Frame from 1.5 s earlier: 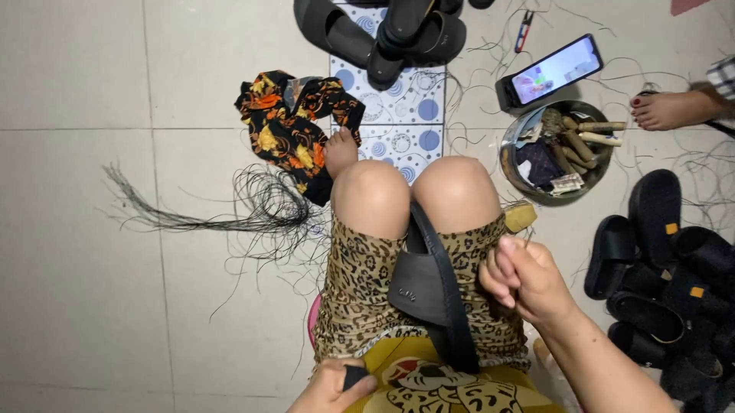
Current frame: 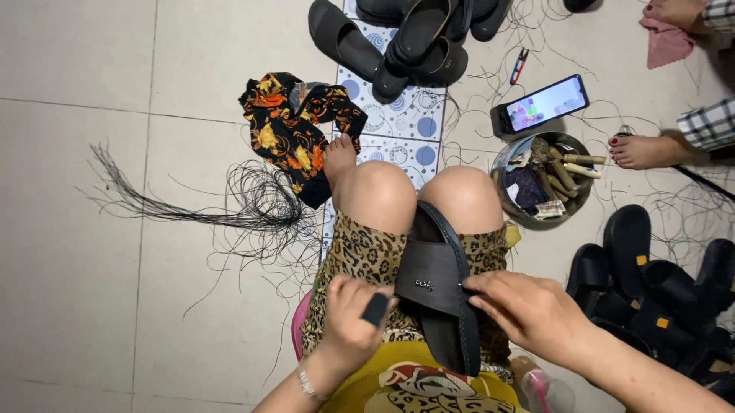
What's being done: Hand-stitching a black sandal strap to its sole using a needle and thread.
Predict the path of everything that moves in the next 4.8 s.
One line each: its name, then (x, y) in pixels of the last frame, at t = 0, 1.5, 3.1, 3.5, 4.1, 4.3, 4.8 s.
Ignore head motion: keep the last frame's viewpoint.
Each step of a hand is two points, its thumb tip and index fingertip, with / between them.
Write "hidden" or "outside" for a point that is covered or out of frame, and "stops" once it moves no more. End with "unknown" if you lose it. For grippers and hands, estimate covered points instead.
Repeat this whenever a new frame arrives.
wooden-handled stitching awl: (485, 289) (483, 284) hidden (506, 279) (545, 272) (556, 256) (483, 288)
left hand: (396, 298)/(388, 293) (441, 305)/(441, 299) (211, 292)/(208, 277) (372, 307)/(358, 313) (290, 268)/(303, 289) (330, 266)/(284, 226) (454, 321)/(428, 246)
right hand: (474, 305)/(467, 284) (519, 309)/(456, 277) (634, 246)/(632, 229) (489, 285)/(483, 248) (525, 248)/(538, 259) (553, 266)/(548, 224) (511, 311)/(463, 280)

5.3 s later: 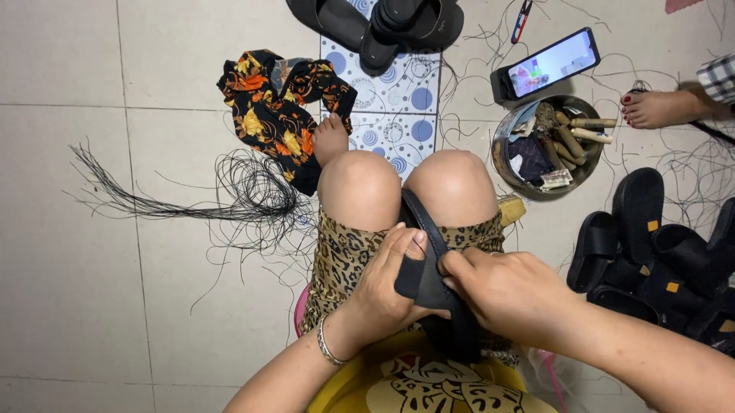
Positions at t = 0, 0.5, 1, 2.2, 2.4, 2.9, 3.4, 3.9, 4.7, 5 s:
wooden-handled stitching awl: (457, 273) hidden hidden (600, 306) (536, 328) (520, 271) (502, 283) (486, 293) (523, 267) (508, 271)
black stitching thread: hidden hidden hidden (552, 293) (386, 310) (366, 299) (297, 284) hidden hidden hidden
left hand: (458, 318)/(422, 240) (223, 305)/(224, 301) (377, 369)/(381, 367) (403, 304)/(409, 312) (370, 311)/(373, 306) (331, 300)/(336, 300) (240, 287)/(221, 270) (403, 362)/(416, 357) (368, 361)/(353, 380) (336, 293)/(285, 239)
right hand: (452, 284)/(464, 276) (457, 283)/(469, 273) (448, 283)/(458, 268) (602, 319)/(566, 270) (504, 339)/(508, 350) (485, 278)/(474, 276) outside (469, 302)/(456, 269) (508, 212)/(501, 234) (527, 273)/(500, 231)

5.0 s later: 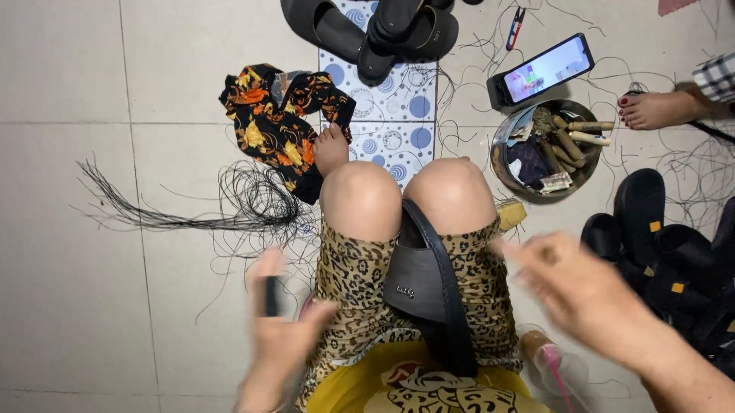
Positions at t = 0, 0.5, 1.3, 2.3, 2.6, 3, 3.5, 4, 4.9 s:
wooden-handled stitching awl: (507, 279) (486, 286) hidden (522, 380) (521, 314) hidden hidden hidden (503, 272)
black stitching thread: hidden hidden (418, 349) (385, 324) (387, 322) (379, 311) (356, 301) hidden hidden
left hand: (339, 304)/(288, 250) (450, 323)/(420, 254) (410, 358)/(416, 354) (371, 323)/(374, 323) (373, 320)/(376, 318) (365, 315)/(366, 314) (318, 299)/(321, 301) (328, 309)/(328, 291) (382, 371)/(365, 386)
right hand: (527, 281)/(499, 239) (523, 315)/(459, 280) (456, 295)/(456, 286) (498, 383)/(503, 373) (493, 327)/(488, 325) (525, 293)/(500, 255) (489, 279)/(484, 266) unknown

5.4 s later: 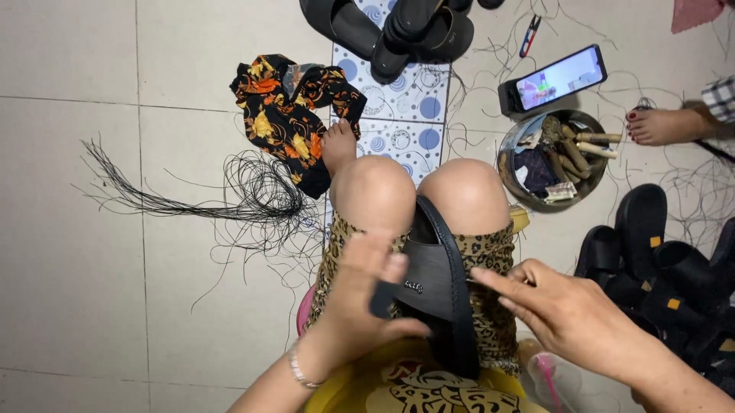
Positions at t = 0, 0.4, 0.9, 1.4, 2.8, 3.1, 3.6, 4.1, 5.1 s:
wooden-handled stitching awl: (500, 287) (492, 283) (473, 275) (492, 286) (503, 273) stops
left hand: (426, 331)/(393, 262) (458, 320)/(435, 244) (460, 313)/(434, 237) (460, 324)/(446, 246) (448, 286)/(458, 244) (452, 293)/(459, 246) (451, 287)/(461, 248) (454, 294)/(463, 248) (457, 294)/(465, 250)
right hand: (511, 303)/(477, 267) (506, 304)/(467, 273) (487, 295)/(473, 272) (527, 285)/(515, 262) outside (554, 401)/(560, 393) (543, 385)/(548, 375) (540, 387)/(544, 377) (563, 412)/(561, 408)

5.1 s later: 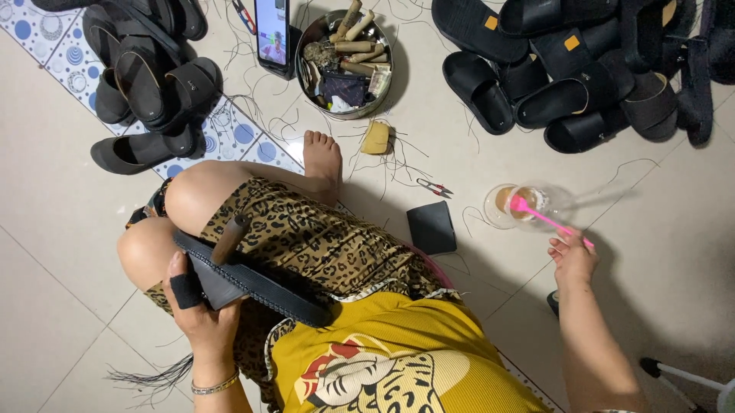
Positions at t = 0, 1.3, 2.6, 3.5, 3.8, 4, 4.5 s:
pink plastic spoon: (549, 221) (532, 209) (542, 197) (525, 212) (521, 220) (536, 222) (544, 217)
right hand: (570, 232)/(568, 230) (535, 206)/(534, 203) (547, 200)/(543, 195) (536, 216)/(534, 209) (523, 222)/(521, 213) (543, 221)/(540, 217) (561, 225)/(554, 219)

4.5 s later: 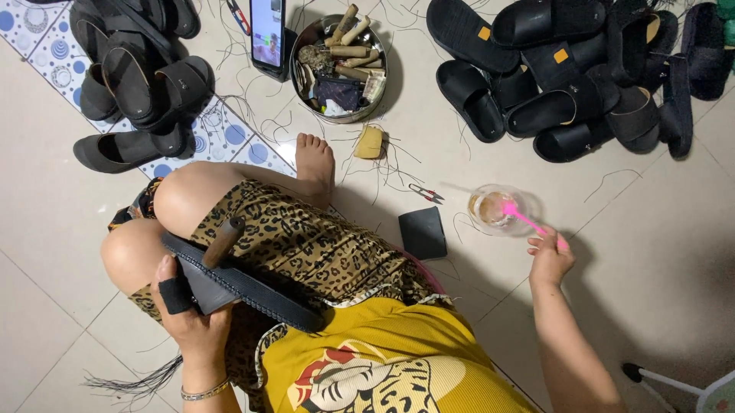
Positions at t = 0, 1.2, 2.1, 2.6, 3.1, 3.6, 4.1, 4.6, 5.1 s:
clear plastic cup of orange drink: (495, 210) (495, 210) (495, 210) (495, 210) (495, 210) (497, 212) (533, 236) (601, 345) (577, 339)
pink plastic spoon: (533, 225) (508, 227) (508, 227) (508, 227) (508, 227) (508, 227) (551, 250) (624, 369) (590, 340)
clear drinking straw: (462, 190) hidden (491, 255) (587, 230) (535, 216) hidden hidden hidden hidden
left hand: (216, 280)/(170, 260) (222, 287)/(169, 261) (222, 289)/(176, 254) (225, 290)/(178, 256) (224, 292)/(176, 265) (230, 291)/(177, 268) (233, 293)/(176, 265) (227, 296)/(171, 269) (216, 295)/(168, 268)
right hand: (549, 233)/(542, 227) (483, 230)/(471, 219) (506, 257)/(492, 267) (582, 231)/(582, 235) (543, 213)/(544, 204) (510, 228)/(513, 218) (559, 234)/(559, 199) outside/(595, 342) outside/(586, 362)

